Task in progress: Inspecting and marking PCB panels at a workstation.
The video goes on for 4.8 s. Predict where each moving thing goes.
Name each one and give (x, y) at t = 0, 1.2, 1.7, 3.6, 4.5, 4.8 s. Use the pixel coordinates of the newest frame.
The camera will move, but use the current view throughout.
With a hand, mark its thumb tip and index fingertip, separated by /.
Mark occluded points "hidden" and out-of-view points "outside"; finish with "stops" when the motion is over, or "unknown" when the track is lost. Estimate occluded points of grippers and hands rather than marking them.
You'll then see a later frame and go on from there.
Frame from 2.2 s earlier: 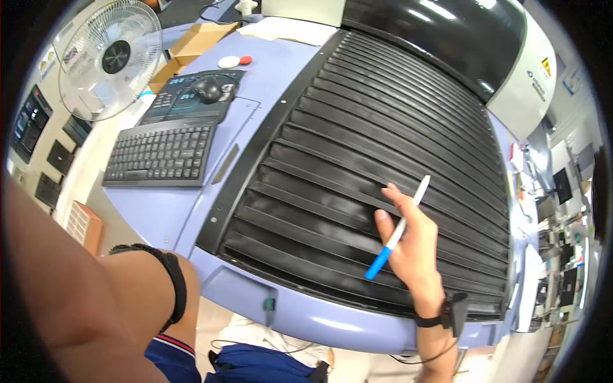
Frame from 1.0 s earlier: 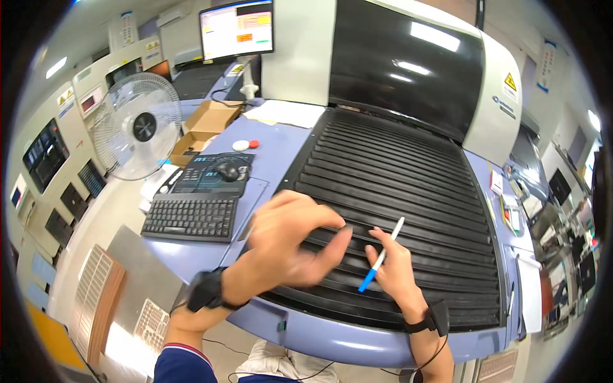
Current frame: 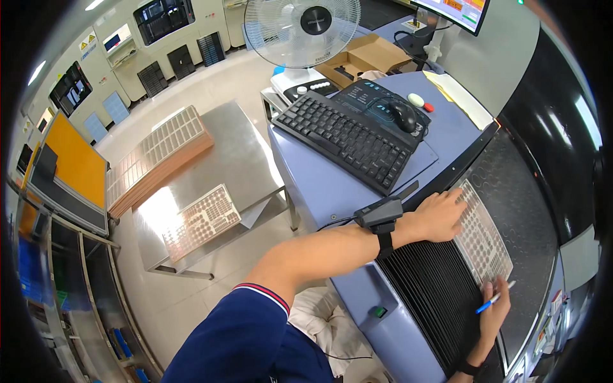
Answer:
white marker pen with blue cap: (495, 298) (430, 362) (422, 364) outside outside outside
pale copper-patterned PCB panel: (481, 237) (346, 264) (341, 261) hidden hidden hidden
left hand: (456, 229)/(459, 207) (288, 269)/(285, 249) (284, 264)/(281, 238) (220, 212)/(220, 196) (254, 236)/(248, 218) (251, 239)/(246, 224)
right hand: (490, 285)/(498, 276) (418, 337)/(418, 336) (411, 338)/(413, 338) outside outside outside

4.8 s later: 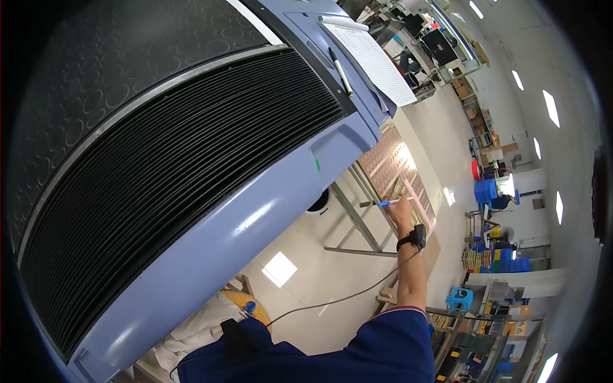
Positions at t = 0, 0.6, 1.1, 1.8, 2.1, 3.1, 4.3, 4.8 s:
white marker pen with blue cap: (395, 201) (391, 233) (410, 236) (426, 251) (319, 319) (232, 311) (43, 201) (61, 207)
yellow-green PCB panel: (407, 203) (412, 229) (411, 231) (422, 219) (270, 237) (124, 295) hidden (30, 175)
stack of pale copper PCB panels: hidden hidden hidden hidden hidden (152, 267) (135, 265) (135, 265)
left hand: (139, 372)/(131, 375) (140, 369)/(135, 371) (143, 361)/(137, 363) (148, 361)/(141, 355) (211, 362)/(184, 332) (135, 363)/(116, 347) unknown
right hand: (385, 199)/(398, 197) (390, 238)/(404, 221) (404, 238)/(401, 237) (421, 234)/(420, 228) (284, 286)/(287, 282) (211, 312)/(190, 290) (26, 205)/(31, 188) (50, 224)/(52, 187)

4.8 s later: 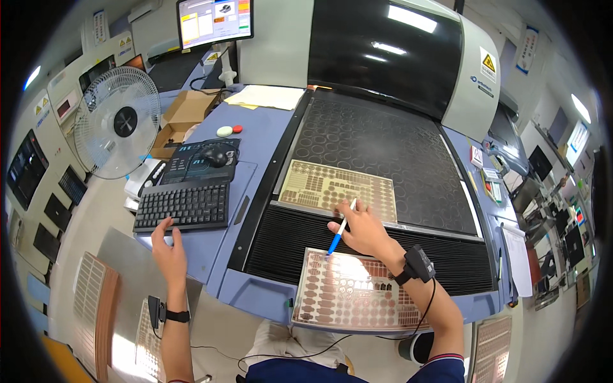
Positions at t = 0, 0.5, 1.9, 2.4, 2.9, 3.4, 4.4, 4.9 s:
white marker pen with blue cap: (342, 227) (346, 232) (438, 238) (447, 253) (441, 247) (415, 262) (421, 239) (422, 239)
stack of pale copper PCB panels: (356, 290) (356, 290) (360, 299) (364, 289) (366, 281) (360, 291) (267, 298) (275, 291)
left hand: (175, 230)/(169, 219) (178, 228)/(168, 221) (316, 340)/(260, 299) (312, 327)/(265, 292) (301, 294)/(285, 264) (305, 305)/(288, 276) (193, 323)/(195, 305) (188, 308)/(200, 298)
right hand: (330, 224)/(339, 210) (335, 233)/(339, 211) (421, 224)/(420, 224) (429, 241)/(433, 249) (424, 239)/(426, 240) (402, 269)/(403, 253) (410, 238)/(412, 222) (410, 236)/(413, 223)

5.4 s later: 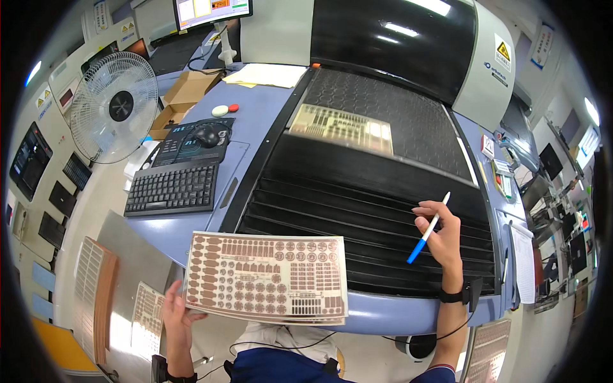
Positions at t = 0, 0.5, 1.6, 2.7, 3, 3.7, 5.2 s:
white marker pen with blue cap: (429, 229) (425, 225) (355, 201) (443, 229) (442, 229) (437, 232) (432, 233)
yellow-green PCB panel: (342, 129) (342, 129) (333, 167) (278, 252) stops
stack of pale copper PCB panels: (265, 278) (266, 278) (319, 330) stops
left hand: (172, 296)/(178, 283) (195, 312)/(212, 296) (275, 159)/(267, 149) (168, 337)/(169, 275) (170, 344)/(168, 282) (158, 345)/(162, 294) (174, 337)/(174, 287)
right hand: (415, 220)/(420, 205) (414, 212)/(418, 199) (342, 198)/(347, 180) (409, 224)/(396, 196) (409, 224)/(396, 197) (402, 231)/(390, 205) (395, 234)/(387, 211)

